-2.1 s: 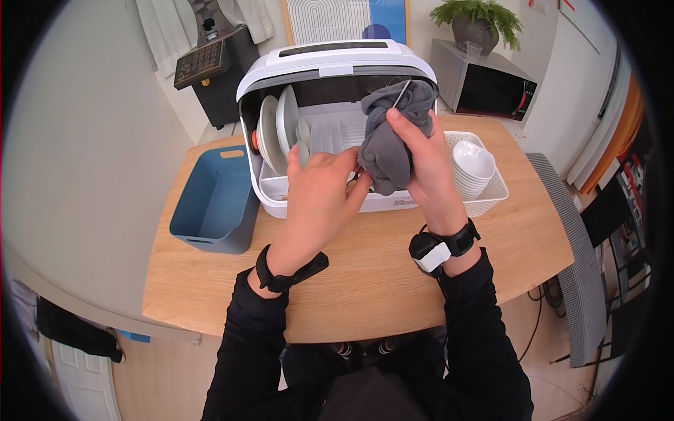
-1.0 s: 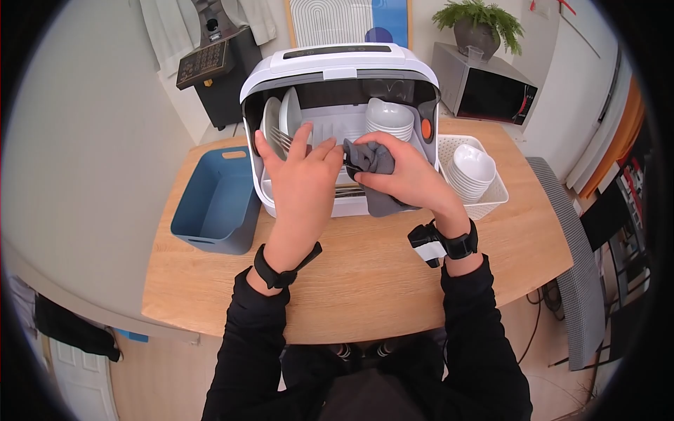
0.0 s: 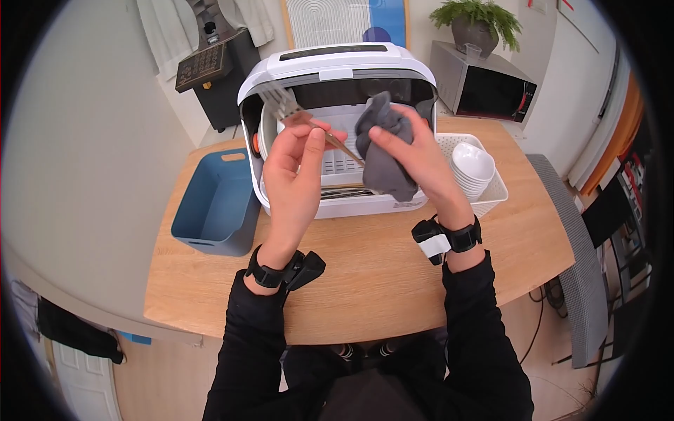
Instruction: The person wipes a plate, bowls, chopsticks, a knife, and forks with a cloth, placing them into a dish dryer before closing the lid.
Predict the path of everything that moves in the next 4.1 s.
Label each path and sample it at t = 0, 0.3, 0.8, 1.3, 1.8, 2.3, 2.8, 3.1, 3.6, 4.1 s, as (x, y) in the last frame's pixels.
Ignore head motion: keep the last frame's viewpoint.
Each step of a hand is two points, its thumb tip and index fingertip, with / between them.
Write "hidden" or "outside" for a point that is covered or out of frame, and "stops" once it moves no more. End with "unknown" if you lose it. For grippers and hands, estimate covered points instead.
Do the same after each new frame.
gray cloth: (383, 147) (398, 129) (441, 120) (426, 121) (423, 122) (422, 121) (419, 122) (415, 123) (412, 135) (482, 185)
metal fork: (316, 128) (368, 146) (353, 173) (361, 187) (361, 187) (364, 182) (368, 188) (368, 188) hidden hidden
left hand: (322, 132)/(333, 125) (361, 159)/(365, 148) (332, 173)/(342, 172) (351, 185)/(351, 184) (352, 189)/(354, 186) (356, 184)/(358, 182) (359, 189)/(359, 186) (358, 191)/(362, 188) (360, 184)/(363, 183) (430, 176)/(427, 173)
right hand: (374, 126)/(382, 109) (413, 102)/(402, 91) (457, 91)/(457, 91) (439, 90)/(436, 87) (428, 94)/(434, 85) (426, 95)/(433, 86) (423, 97)/(431, 85) (416, 98)/(426, 87) (402, 113)/(420, 94) (490, 180)/(504, 154)

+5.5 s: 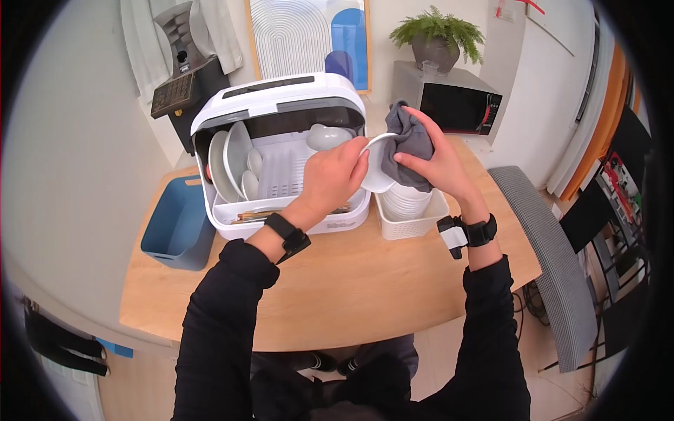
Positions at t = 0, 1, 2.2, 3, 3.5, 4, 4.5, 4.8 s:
gray cloth: (409, 145) (299, 180) (281, 171) (292, 168) (286, 167) (275, 170) (300, 157) (311, 164)
small white bowl: (378, 162) (282, 154) (268, 181) (266, 175) (266, 180) (259, 179) (272, 173) (242, 163)
left hand: (366, 154)/(367, 144) (267, 176)/(260, 160) (254, 195)/(253, 186) (253, 184)/(250, 176) (260, 190)/(253, 184) (255, 191)/(249, 179) (255, 172)/(278, 186) (215, 157)/(233, 157)
right hand: (397, 158)/(405, 110) (294, 162)/(306, 152) (281, 185)/(276, 162) (283, 176)/(287, 154) (282, 177)/(282, 156) (282, 179)/(273, 163) (286, 167)/(298, 148) (303, 161)/(316, 137)

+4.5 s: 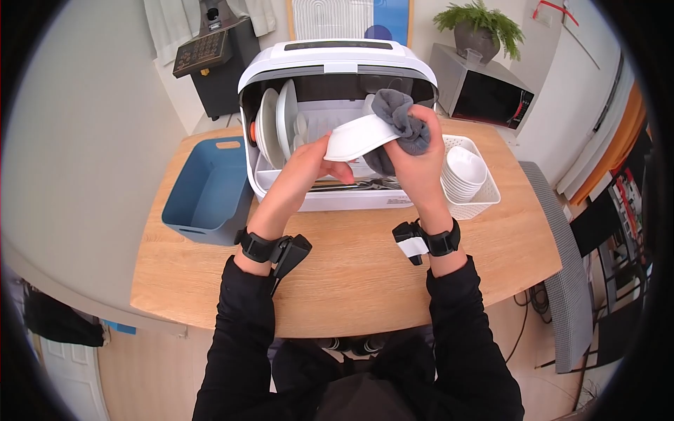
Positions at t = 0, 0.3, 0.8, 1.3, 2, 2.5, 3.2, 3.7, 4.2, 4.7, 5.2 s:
gray cloth: (398, 124) (397, 134) (368, 140) (393, 149) (408, 161) (401, 159) (394, 159) (369, 156) (366, 156) (360, 168) (436, 145)
small white bowl: (360, 138) (324, 121) (339, 106) (376, 127) (375, 115) (366, 120) (352, 151) (342, 134) (351, 138) (344, 146) (344, 136)
left hand: (333, 135)/(354, 153) (285, 112)/(304, 115) (329, 133)/(338, 132) (367, 159)/(366, 151) (352, 150)/(359, 141) (360, 159)/(361, 154) (319, 123)/(332, 119) (337, 143)/(342, 128) (337, 143)/(338, 132) (325, 135)/(325, 132) (318, 121)/(324, 131)
right hand: (379, 133)/(396, 114) (389, 130)/(404, 107) (344, 151)/(364, 113) (395, 122)/(402, 97) (417, 116)/(385, 103) (398, 124)/(396, 109) (377, 142)/(379, 116) (358, 147)/(368, 126) (360, 172)/(358, 155) (362, 185)/(353, 171) (431, 135)/(430, 116)

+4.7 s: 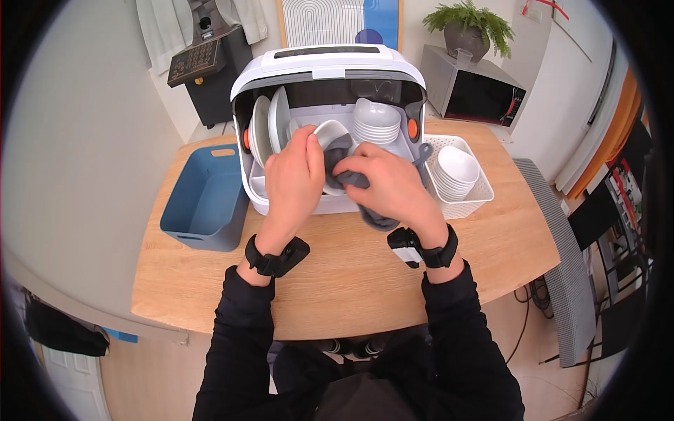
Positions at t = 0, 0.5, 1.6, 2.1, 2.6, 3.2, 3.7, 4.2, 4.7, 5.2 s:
gray cloth: (350, 171) (423, 144) (423, 144) (424, 144) (422, 143) (522, 131) (509, 130) (504, 122) (411, 110) (373, 131)
small white bowl: (332, 149) (335, 140) (354, 158) stops
small white bowl: (458, 164) (458, 164) (458, 164) (458, 164) (458, 164) (458, 164) (458, 165) (456, 156) (355, 148) (343, 160)
left hand: (314, 139)/(314, 137) (309, 127)/(315, 136) (336, 143)/(335, 145) (335, 146)/(341, 145) (338, 139)/(346, 138) (433, 151)/(429, 149) (439, 161)/(425, 160) (440, 145)/(432, 139) (332, 133)/(329, 131) (334, 139)/(335, 131)
right hand: (352, 187)/(342, 173) (417, 135)/(416, 117) (420, 133)/(418, 115) (419, 133)/(419, 114) (417, 133)/(419, 114) (513, 120)/(526, 124) (497, 126)/(508, 127) (494, 118)/(505, 116) (410, 106)/(432, 86) (362, 133)/(372, 93)

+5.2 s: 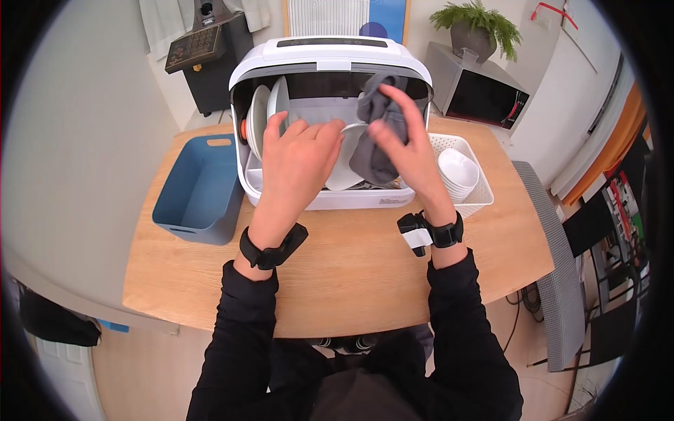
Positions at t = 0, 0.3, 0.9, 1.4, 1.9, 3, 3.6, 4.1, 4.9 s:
gray cloth: (379, 128) (365, 135) (388, 125) (394, 125) (381, 127) (381, 124) (402, 126) (380, 126) (395, 143)
small white bowl: (347, 158) (340, 159) (359, 124) (357, 127) (352, 126) (349, 132) (358, 135) (331, 131) (367, 122)
left hand: (337, 135)/(339, 127) (335, 134)/(339, 124) (335, 142)/(334, 135) (339, 138)/(336, 130) (338, 136)/(335, 121) (329, 147)/(329, 130) (340, 136)/(352, 162) (296, 112)/(318, 111) (348, 134)/(349, 137)
right hand: (368, 130)/(380, 89) (348, 161)/(360, 105) (371, 134)/(388, 105) (375, 124)/(398, 99) (364, 140)/(381, 112) (370, 142)/(378, 120) (376, 136)/(397, 115) (374, 140)/(380, 111) (401, 101)/(385, 108)

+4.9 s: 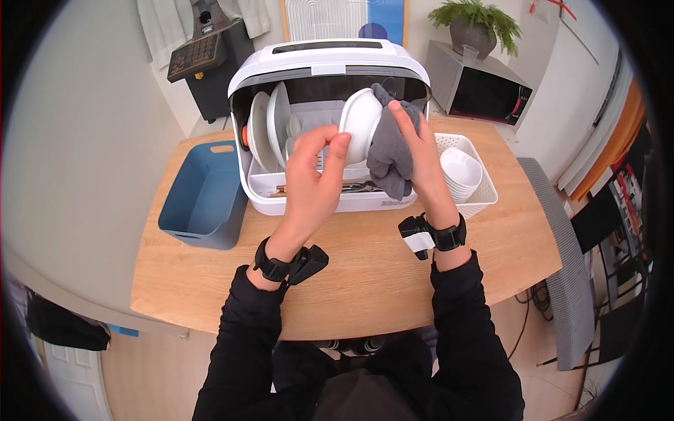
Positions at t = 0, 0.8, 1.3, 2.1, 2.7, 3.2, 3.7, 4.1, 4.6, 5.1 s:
gray cloth: (392, 145) (392, 152) (415, 109) (380, 142) (364, 145) (353, 154) (382, 110) (412, 199) (390, 121) (396, 102)
small white bowl: (360, 125) (352, 112) (359, 132) (366, 163) (329, 126) (330, 136) (369, 152) (370, 156) (357, 144) (347, 139)
left hand: (342, 139)/(344, 141) (347, 140)/(342, 138) (345, 142)/(338, 141) (355, 155)/(354, 146) (316, 117)/(332, 111) (326, 128)/(331, 115) (370, 194)/(361, 117) (375, 199)/(367, 122) (367, 185)/(348, 107) (333, 136)/(347, 107)
right hand: (395, 102)/(381, 110) (402, 101)/(369, 109) (420, 99)/(444, 95) (361, 180)/(368, 129) (336, 175)/(352, 129) (363, 172)/(345, 141) (365, 147)/(368, 119) (378, 158)/(359, 148) (370, 126)/(371, 103) (400, 104)/(407, 83)

